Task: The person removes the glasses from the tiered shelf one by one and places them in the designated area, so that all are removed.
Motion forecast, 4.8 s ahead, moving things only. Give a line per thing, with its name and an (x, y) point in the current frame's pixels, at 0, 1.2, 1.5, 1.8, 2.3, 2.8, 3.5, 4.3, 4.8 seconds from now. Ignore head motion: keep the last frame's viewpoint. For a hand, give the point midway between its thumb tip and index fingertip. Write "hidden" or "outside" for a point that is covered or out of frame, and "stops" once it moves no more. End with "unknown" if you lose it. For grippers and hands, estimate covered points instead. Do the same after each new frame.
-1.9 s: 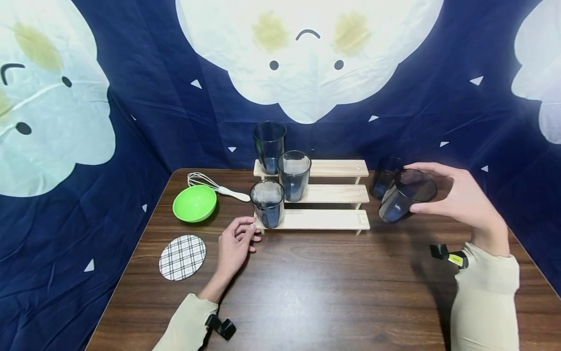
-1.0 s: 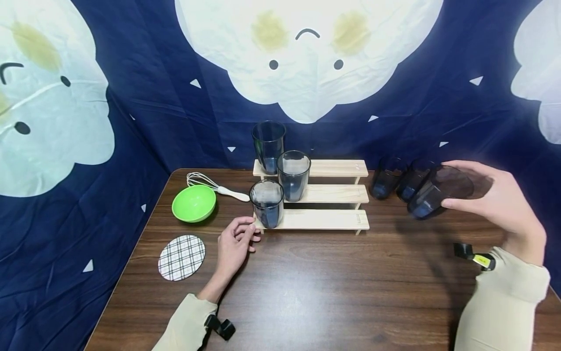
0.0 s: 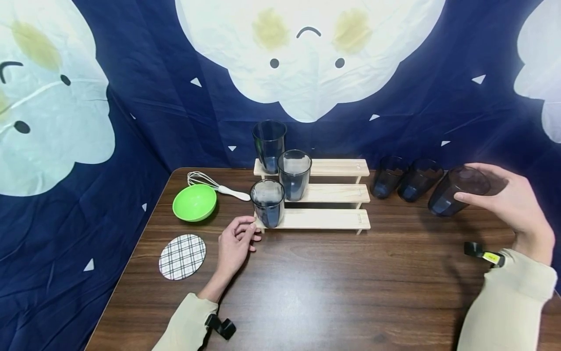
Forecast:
smoky blue drinking glass: (458, 191) (454, 189) (454, 188) (452, 187) (450, 185) (452, 183) (452, 182) (445, 183) (445, 183)
right hand: (456, 181) (456, 177) (456, 176) (459, 175) (451, 179) (455, 175) (458, 172) (474, 155) (470, 144)

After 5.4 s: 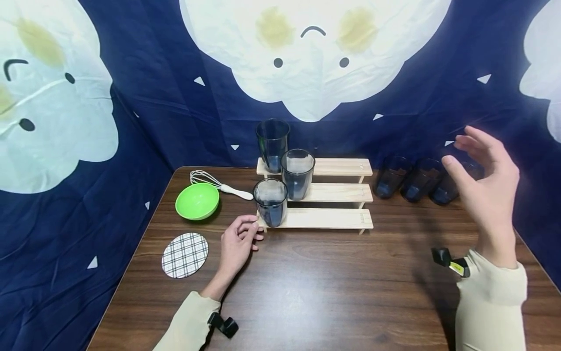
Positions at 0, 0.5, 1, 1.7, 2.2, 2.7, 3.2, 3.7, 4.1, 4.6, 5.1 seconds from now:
right hand: (450, 143) (437, 148) (406, 149) (355, 143) (330, 143) (314, 144) (300, 136) (280, 128) (269, 124) (264, 126) (262, 131)

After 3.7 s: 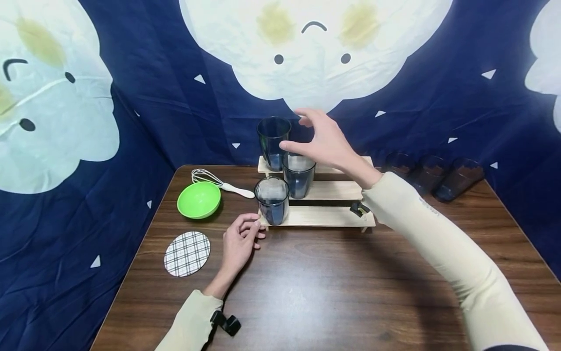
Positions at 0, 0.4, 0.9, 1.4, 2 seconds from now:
right hand: (281, 126) (270, 122) (265, 124) (262, 129) unknown

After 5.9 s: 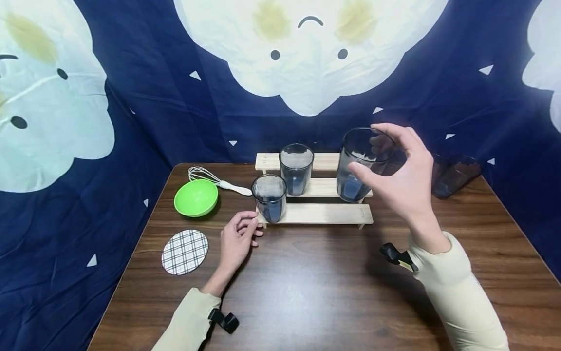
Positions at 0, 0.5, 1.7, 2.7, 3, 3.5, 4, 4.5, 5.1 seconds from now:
smoky blue drinking glass: (363, 165) (386, 170) (410, 185) (409, 194) (405, 195) (401, 195) (401, 195) (401, 195) (397, 198)
right hand: (355, 145) (376, 156) (407, 180) (401, 188) (399, 189) (397, 189) (397, 189) (396, 188) (401, 183)

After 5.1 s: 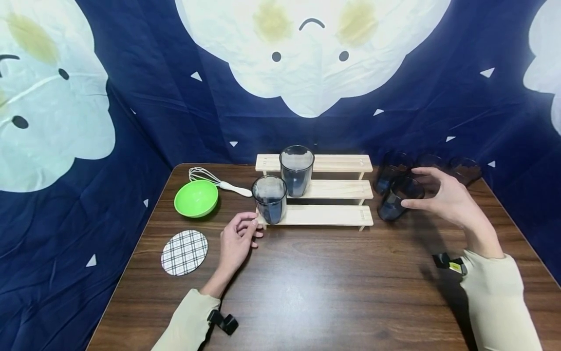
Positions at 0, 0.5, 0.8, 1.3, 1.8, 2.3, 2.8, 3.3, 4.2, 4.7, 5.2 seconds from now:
right hand: (401, 186) (409, 172) (410, 166) (404, 167) (403, 167) (396, 169) (378, 170) (354, 171) (318, 164) (306, 164) (298, 162)

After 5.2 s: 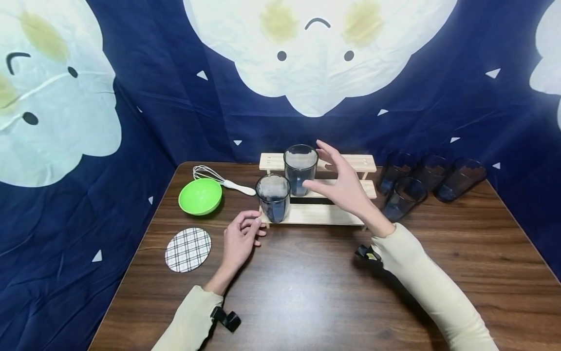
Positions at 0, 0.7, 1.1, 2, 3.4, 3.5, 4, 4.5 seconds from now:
smoky blue drinking glass: (301, 170) (300, 171) (301, 171) (306, 171) (339, 175) (344, 175) (366, 175) (390, 174)
right hand: (303, 161) (291, 157) (291, 157) (295, 158) (330, 161) (335, 161) (359, 161) (386, 160)

